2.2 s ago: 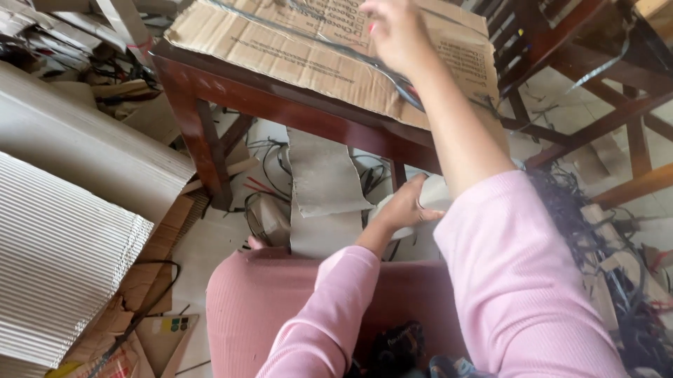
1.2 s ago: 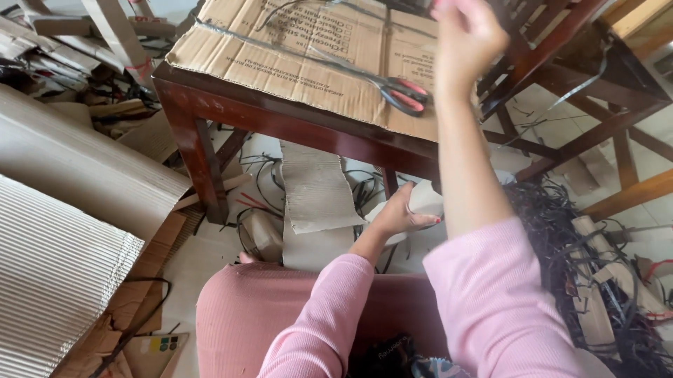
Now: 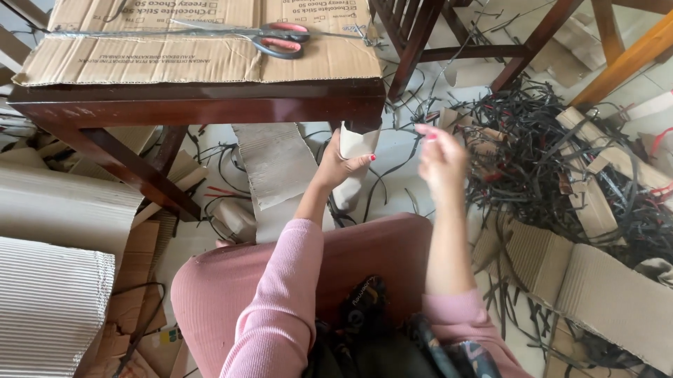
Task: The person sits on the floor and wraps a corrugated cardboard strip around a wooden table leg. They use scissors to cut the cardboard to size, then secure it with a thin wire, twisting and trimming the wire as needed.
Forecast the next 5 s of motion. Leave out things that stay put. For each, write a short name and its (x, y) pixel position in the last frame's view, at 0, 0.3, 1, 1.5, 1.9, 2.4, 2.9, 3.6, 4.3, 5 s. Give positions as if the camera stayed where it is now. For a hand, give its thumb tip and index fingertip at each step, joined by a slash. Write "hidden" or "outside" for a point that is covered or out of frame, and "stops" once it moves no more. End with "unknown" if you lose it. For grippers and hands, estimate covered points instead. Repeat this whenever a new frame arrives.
thin dark tie strip: (405, 129) (382, 130) (378, 147) (356, 155) (348, 168) (376, 152) (355, 149) (346, 145) (353, 166) (365, 161)
curled corrugated cardboard wrap: (353, 165) (355, 163) (359, 160) (357, 150) (361, 155) (358, 150) (361, 144) (350, 143) (330, 156) (319, 154)
left hand: (379, 158)/(356, 139) (353, 138)/(351, 127) (336, 152)/(338, 139) (355, 155)/(346, 145) (333, 138)/(327, 143) (366, 152)/(340, 134) (341, 132)/(335, 122) (333, 129)/(338, 128) (346, 167)/(352, 170) (366, 159)/(366, 155)
right hand: (427, 141)/(418, 126) (383, 135)/(384, 126) (383, 145)/(376, 141) (357, 158)/(379, 140) (358, 178)/(361, 171) (381, 152)/(386, 143) (360, 150)/(378, 124) (346, 150)/(361, 132) (352, 148)/(370, 130) (365, 175)/(359, 169)

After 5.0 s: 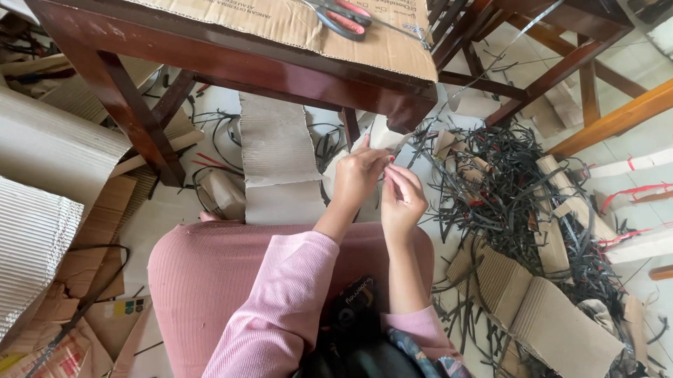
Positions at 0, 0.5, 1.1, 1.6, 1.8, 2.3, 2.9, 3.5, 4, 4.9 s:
thin dark tie strip: (388, 161) (364, 177) (363, 153) (377, 178) (365, 162) (381, 164) (368, 143) (359, 145) (368, 150) (373, 143)
left hand: (387, 159)/(389, 155) (379, 165)/(380, 156) (355, 164)/(360, 170) (376, 177)/(374, 191) (351, 161)/(361, 159) (374, 154)/(373, 157) (366, 152)/(364, 145) (356, 145)/(347, 143) (369, 159)/(366, 143) (347, 132)/(352, 131)
right hand: (386, 174)/(384, 167) (371, 176)/(355, 172) (382, 153)/(380, 155) (364, 172)/(366, 167) (369, 166)/(371, 168) (384, 166)/(385, 168) (372, 141)/(370, 139) (366, 148)/(367, 148) (369, 149)/(369, 152) (387, 161)/(386, 163)

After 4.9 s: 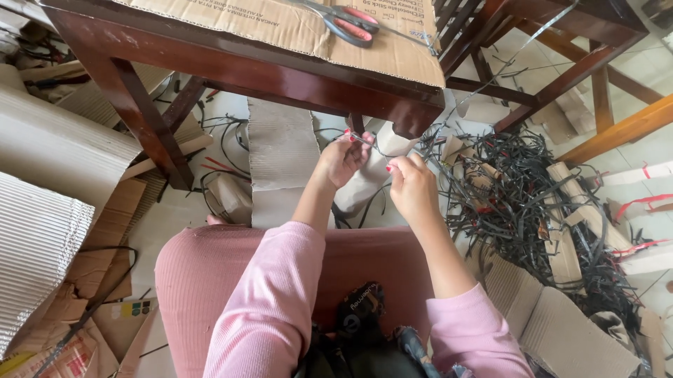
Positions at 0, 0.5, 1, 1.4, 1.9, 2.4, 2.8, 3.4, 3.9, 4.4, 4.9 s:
thin dark tie strip: (377, 150) (374, 158) (380, 154) (380, 156) (390, 165) (388, 162) (389, 163) (389, 161) (387, 163) (379, 158) (375, 152)
left hand: (351, 139)/(356, 138) (353, 128)/(357, 146) (372, 148)/(369, 162) (392, 182)/(385, 186) (373, 165)/(378, 155) (383, 161)/(382, 167) (384, 162)/(381, 164) (385, 156)/(386, 157) (374, 164)/(379, 162) (383, 166)/(382, 166) (374, 155)/(366, 138)
right hand: (391, 168)/(390, 170) (384, 171)/(389, 180) (388, 168)/(392, 174) (386, 178)/(383, 167) (373, 161)/(373, 160) (391, 167)/(400, 160) (392, 164)/(401, 163) (414, 169)/(404, 178) (414, 169)/(407, 177) (378, 159)/(381, 160) (381, 164)/(377, 162)

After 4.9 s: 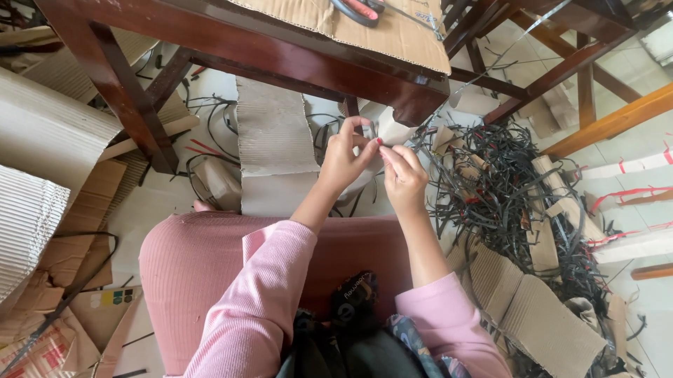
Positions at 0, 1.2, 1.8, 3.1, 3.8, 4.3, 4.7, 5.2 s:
scissors with black and red handles: (354, 7) (354, 7) (354, 7) (350, 29) (395, 214) (386, 177) (390, 183) (387, 220)
left hand: (376, 143)/(368, 125) (363, 148)/(371, 150) (363, 147)/(367, 148) (363, 156)/(362, 165) (359, 157)/(365, 159) (360, 161)/(365, 163) (362, 163)/(366, 166) (332, 165)/(330, 166)
right hand: (383, 152)/(380, 150) (392, 157)/(391, 155) (386, 171)/(384, 169) (376, 53)/(381, 42) (419, 248)/(403, 247) (408, 198)/(392, 199) (414, 198)/(393, 214) (412, 259)/(391, 246)

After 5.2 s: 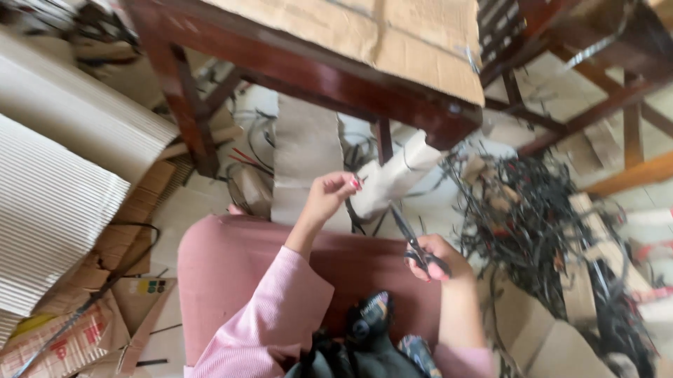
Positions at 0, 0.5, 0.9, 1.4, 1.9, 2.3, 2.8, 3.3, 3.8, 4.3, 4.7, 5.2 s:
scissors with black and red handles: (411, 239) (427, 33) (437, 70) stops
thin dark tie strip: hidden hidden outside outside outside (360, 230) (344, 203) (388, 177) (382, 185) (421, 188) (470, 185) (444, 164)
left hand: (362, 182)/(360, 182) (318, 198)/(324, 194) (326, 203)/(328, 191) (331, 218)/(330, 205) (318, 208)/(321, 193) (346, 213)/(359, 207) (374, 217)/(383, 216) (390, 207)/(385, 168) (391, 194)/(388, 170) (380, 195)/(372, 165) (358, 185)/(358, 165) (362, 165)/(352, 148)
right hand: (434, 281)/(413, 266) (432, 67)/(445, 58) outside outside outside (398, 231)/(394, 229) (374, 249)/(378, 235) (413, 206)/(404, 208) (396, 195)/(388, 201) (443, 223)/(444, 216) (491, 214)/(495, 205) (460, 171)/(455, 167)

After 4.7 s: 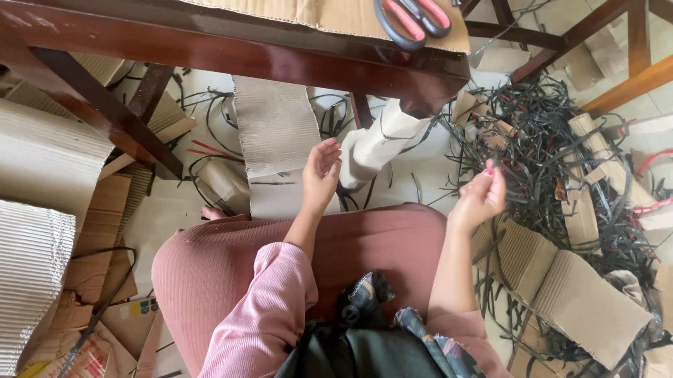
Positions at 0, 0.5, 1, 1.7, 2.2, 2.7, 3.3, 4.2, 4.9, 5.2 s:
thin dark tie strip: (463, 142) (431, 120) (374, 126) (407, 145) (400, 144) (396, 150) (378, 165) (379, 172) (377, 169) (379, 165)
left hand: (337, 163)/(333, 140) (337, 140)/(323, 121) (368, 130)/(383, 125) (359, 136)/(360, 133) (351, 148)/(355, 143) (354, 154)/(356, 151) (359, 174)/(360, 173) (372, 193)/(377, 187) (373, 171)/(373, 177) (374, 172)/(358, 152)
right hand: (489, 171)/(493, 160) (450, 124)/(443, 120) (428, 122)/(419, 112) (404, 146)/(401, 143) (400, 148)/(400, 145) (395, 154)/(393, 152) (388, 169)/(388, 166) (371, 180)/(376, 177) (378, 168)/(382, 167) (379, 168)/(385, 164)

